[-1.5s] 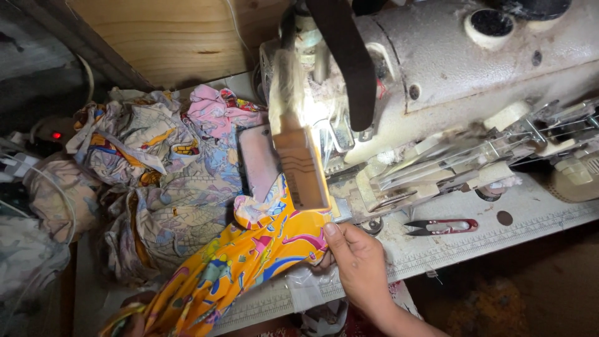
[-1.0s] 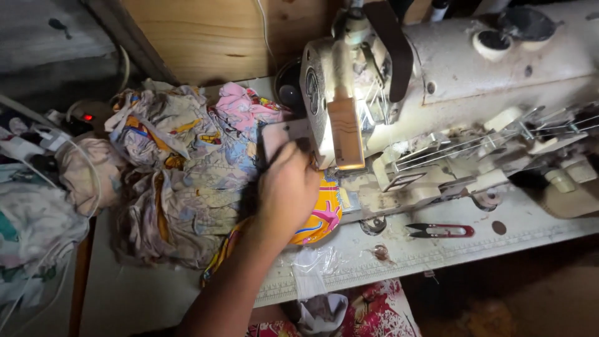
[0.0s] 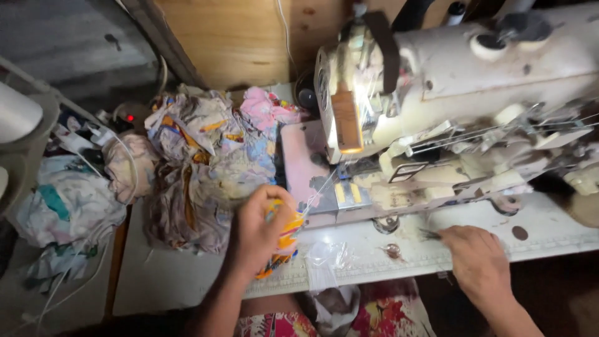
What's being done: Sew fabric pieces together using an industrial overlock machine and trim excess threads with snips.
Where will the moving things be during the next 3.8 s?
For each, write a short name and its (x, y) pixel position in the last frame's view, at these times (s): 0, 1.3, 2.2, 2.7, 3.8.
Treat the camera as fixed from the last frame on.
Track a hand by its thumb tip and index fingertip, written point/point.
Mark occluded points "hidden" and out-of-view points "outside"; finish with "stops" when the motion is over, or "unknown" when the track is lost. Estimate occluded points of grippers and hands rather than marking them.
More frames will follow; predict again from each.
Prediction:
orange dinosaur-print garment: (284, 234) (276, 233) (275, 235) (276, 229) (270, 229)
red thread snips: (434, 235) (359, 262) (332, 278) (349, 272) (338, 274)
left hand: (287, 201)/(288, 201) (311, 271)/(301, 284) (299, 281)/(300, 291) (309, 265)/(309, 257) (310, 263)/(305, 250)
right hand: (445, 245)/(440, 233) (342, 265)/(345, 273) (337, 285)/(336, 283) (328, 276)/(326, 282) (326, 278)/(331, 274)

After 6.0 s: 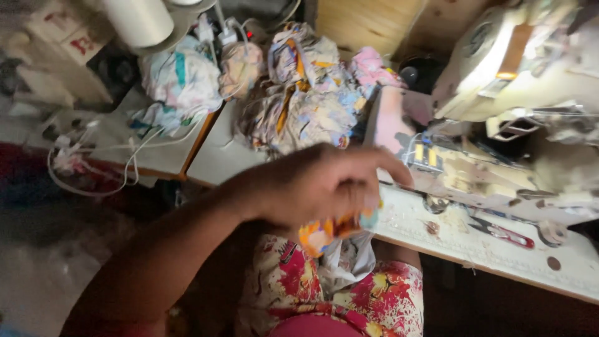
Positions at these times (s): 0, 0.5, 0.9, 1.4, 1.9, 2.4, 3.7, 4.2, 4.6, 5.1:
orange dinosaur-print garment: (332, 229) (412, 295) (447, 264) (377, 244) (416, 205) (407, 195) (401, 188) (424, 166) (409, 159) (426, 208)
left hand: (373, 199)/(403, 188) (439, 280)/(454, 249) (425, 237)/(428, 232) (400, 189)/(395, 189) (432, 149)/(423, 150) (438, 143)/(449, 123) (423, 137)/(439, 114) (402, 177)/(394, 135) (362, 191)/(379, 138) (415, 224)/(412, 230)
right hand: (594, 261)/outside (443, 277)/(427, 280) (494, 272)/(474, 275) (388, 283)/(383, 278) (437, 239)/(432, 243) (435, 239)/(429, 236) (423, 234)/(418, 229) (526, 233)/(532, 202) unknown

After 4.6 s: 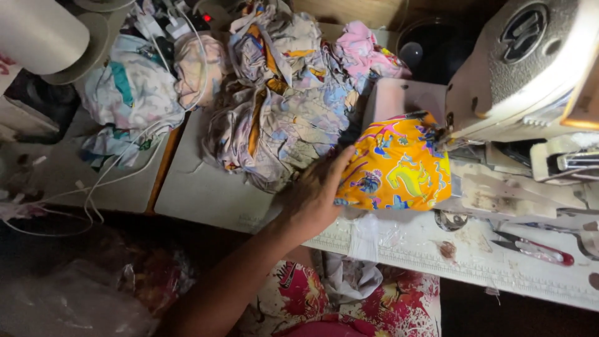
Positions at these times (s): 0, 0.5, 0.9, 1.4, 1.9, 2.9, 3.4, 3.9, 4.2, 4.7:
orange dinosaur-print garment: (398, 168) (417, 247) (381, 243) (369, 225) (371, 218) (376, 261) (348, 212) (330, 239) (337, 214) (357, 257)
left hand: (343, 208)/(356, 147) (395, 301)/(397, 286) (281, 246)/(334, 207) (290, 223)/(337, 188) (299, 222)/(328, 195) (291, 242)/(281, 263) (275, 191)/(255, 219) unknown

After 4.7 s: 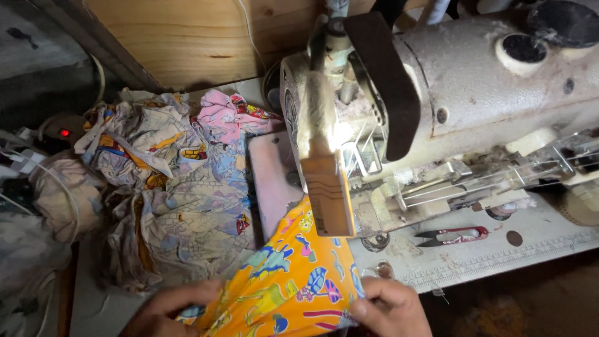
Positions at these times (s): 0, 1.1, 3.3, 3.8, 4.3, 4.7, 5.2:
orange dinosaur-print garment: (285, 286) (291, 273) (315, 210) (264, 219) (296, 277) (288, 276) (269, 278)
red thread snips: (453, 236) (453, 236) (453, 236) (453, 236) (335, 254) (315, 250) (338, 295)
right hand: (352, 300)/(344, 299) (340, 259)/(344, 263) unknown

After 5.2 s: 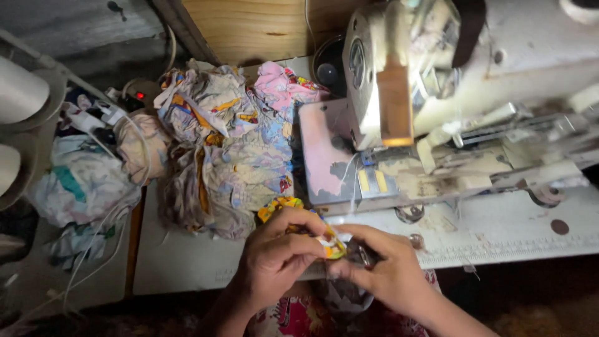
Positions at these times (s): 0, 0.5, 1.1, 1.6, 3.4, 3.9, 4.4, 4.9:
red thread snips: (360, 251) (404, 261) (374, 292) (373, 283) hidden (410, 209) (429, 214) (429, 214)
peach printed garment: (143, 145) (143, 145) (143, 145) (143, 145) (143, 145) (117, 111) (124, 72) (302, 283)
left hand: (322, 249)/(326, 248) (305, 261)/(305, 275) (317, 274)/(345, 277) (304, 268)/(345, 253) (283, 236)/(282, 218) (145, 126)/(145, 123) (84, 44)/(83, 51) (332, 306)/(336, 265)
right hand: (330, 272)/(332, 230) (374, 250)/(373, 256) (352, 278)/(352, 278) (353, 274)/(350, 261) unknown

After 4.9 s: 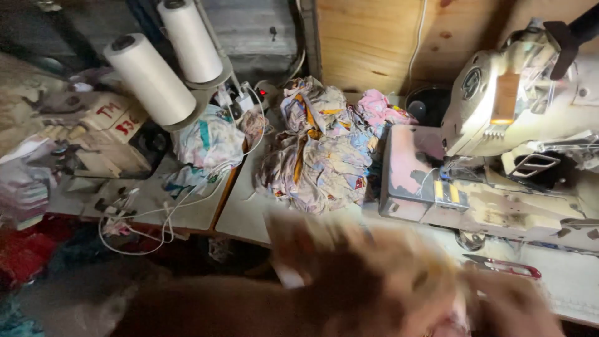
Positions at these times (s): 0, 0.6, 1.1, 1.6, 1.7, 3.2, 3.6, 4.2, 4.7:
red thread snips: (504, 267) (504, 267) (504, 267) (504, 267) (504, 267) (504, 267) (504, 267) (504, 267) (510, 283)
peach printed garment: (374, 271) (443, 287) (429, 292) (455, 319) (452, 319) (419, 261) (358, 191) (349, 199) (354, 201)
peach printed garment: (251, 126) (257, 118) (316, 85) (335, 128) stops
left hand: (417, 276)/(427, 246) (269, 125)/(267, 115) (316, 68)/(308, 50) (416, 293)/(408, 292) (395, 288)/(390, 278) (377, 192)/(393, 200) (452, 256)/(448, 255) (449, 254)/(449, 253) (468, 254)/(465, 257)
right hand: (497, 326)/(482, 274) (452, 275)/(437, 268) (445, 270)/(434, 265) (529, 293)/(507, 276) (534, 284)/(518, 272) unknown

